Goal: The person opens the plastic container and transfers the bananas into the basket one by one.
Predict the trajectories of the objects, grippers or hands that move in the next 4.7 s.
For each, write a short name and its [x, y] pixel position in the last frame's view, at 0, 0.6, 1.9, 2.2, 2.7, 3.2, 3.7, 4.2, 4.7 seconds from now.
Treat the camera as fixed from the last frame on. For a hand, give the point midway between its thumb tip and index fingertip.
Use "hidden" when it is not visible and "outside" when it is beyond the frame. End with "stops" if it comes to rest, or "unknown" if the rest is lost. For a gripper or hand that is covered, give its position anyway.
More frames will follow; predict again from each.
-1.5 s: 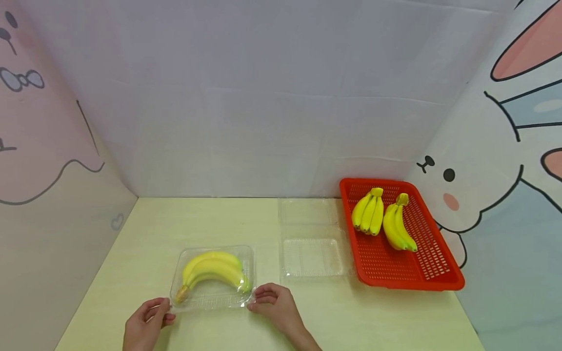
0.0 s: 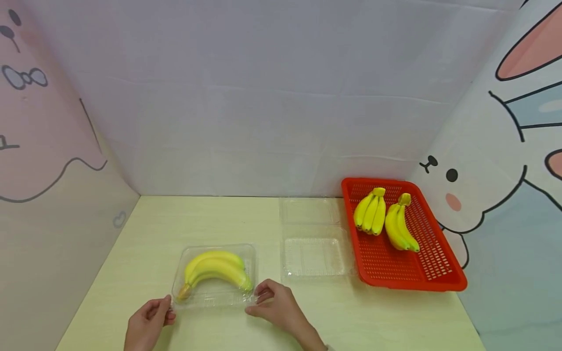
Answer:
left hand: [169, 299] [167, 296] [167, 267] [170, 261] [175, 259] stops
right hand: [249, 303] [250, 300] [248, 296] [247, 294] [248, 286] [247, 273] [247, 261] [248, 249] [247, 238]

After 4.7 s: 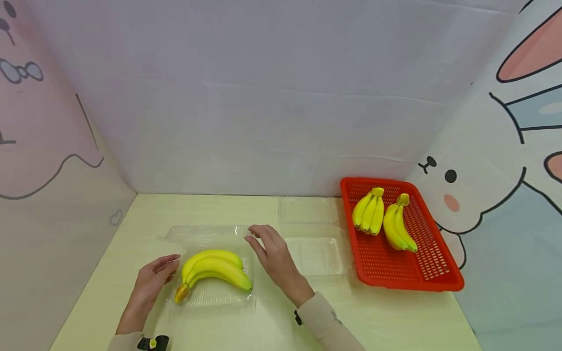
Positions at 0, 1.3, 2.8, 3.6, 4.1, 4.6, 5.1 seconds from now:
right hand: [245, 237] [248, 214] [253, 222] [253, 225] [253, 227] [254, 227] [247, 225]

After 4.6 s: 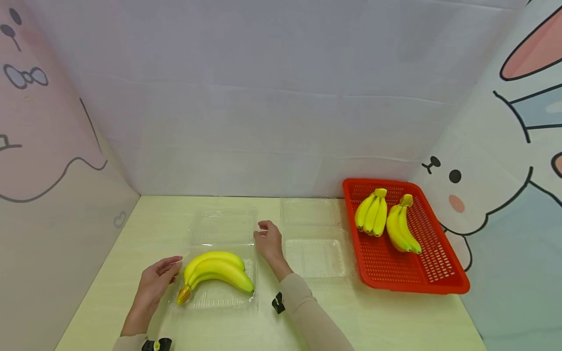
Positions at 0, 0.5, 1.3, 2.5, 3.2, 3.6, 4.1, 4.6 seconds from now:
right hand: [255, 228] [248, 226] [232, 233] [206, 255] [193, 272] [188, 281] [182, 289] [178, 293]

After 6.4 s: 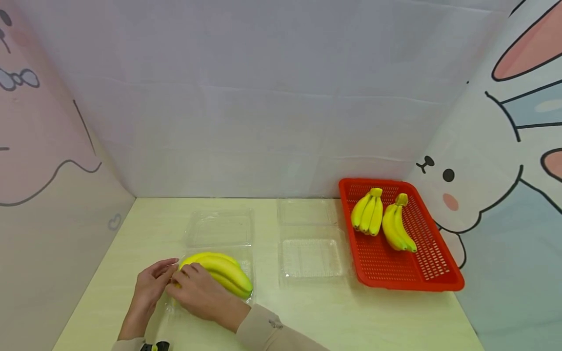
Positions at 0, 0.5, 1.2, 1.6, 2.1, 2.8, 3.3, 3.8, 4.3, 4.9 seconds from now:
large yellow banana bunch: [213, 269] [216, 270] [215, 268] [214, 268] [215, 269] [218, 266] [221, 262] [226, 261] [234, 261] [249, 258]
right hand: [170, 289] [173, 284] [185, 268] [191, 263] [201, 262] [211, 255] [226, 249] [241, 246] [256, 249] [278, 248]

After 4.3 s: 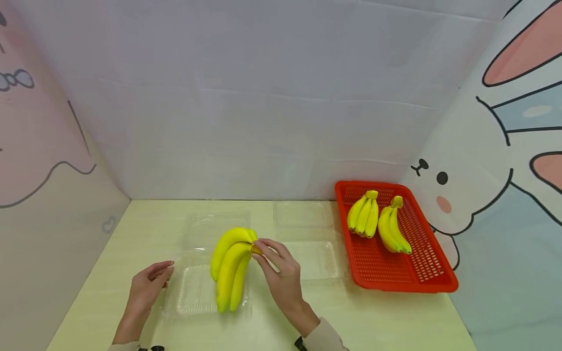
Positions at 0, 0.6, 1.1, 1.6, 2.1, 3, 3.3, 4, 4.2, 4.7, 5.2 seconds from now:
large yellow banana bunch: [231, 263] [246, 260] [262, 259] [280, 256] [306, 251] [340, 244] [353, 242] [379, 245] [386, 247] [398, 254] [394, 255]
right hand: [253, 251] [275, 250] [294, 253] [315, 252] [343, 253] [381, 250] [392, 251] [419, 258] [425, 261] [437, 268] [427, 268]

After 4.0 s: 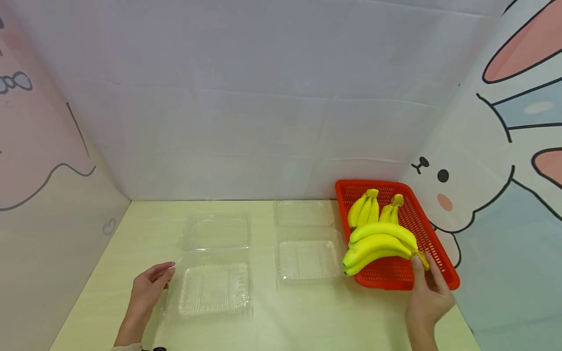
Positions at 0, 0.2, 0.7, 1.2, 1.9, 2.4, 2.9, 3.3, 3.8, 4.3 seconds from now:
large yellow banana bunch: [380, 244] [387, 246] [399, 253] [396, 254] [393, 252] stops
right hand: [421, 256] [427, 259] [438, 266] [428, 266] [422, 263] [418, 255] [418, 253] [417, 252] [410, 251] [399, 246]

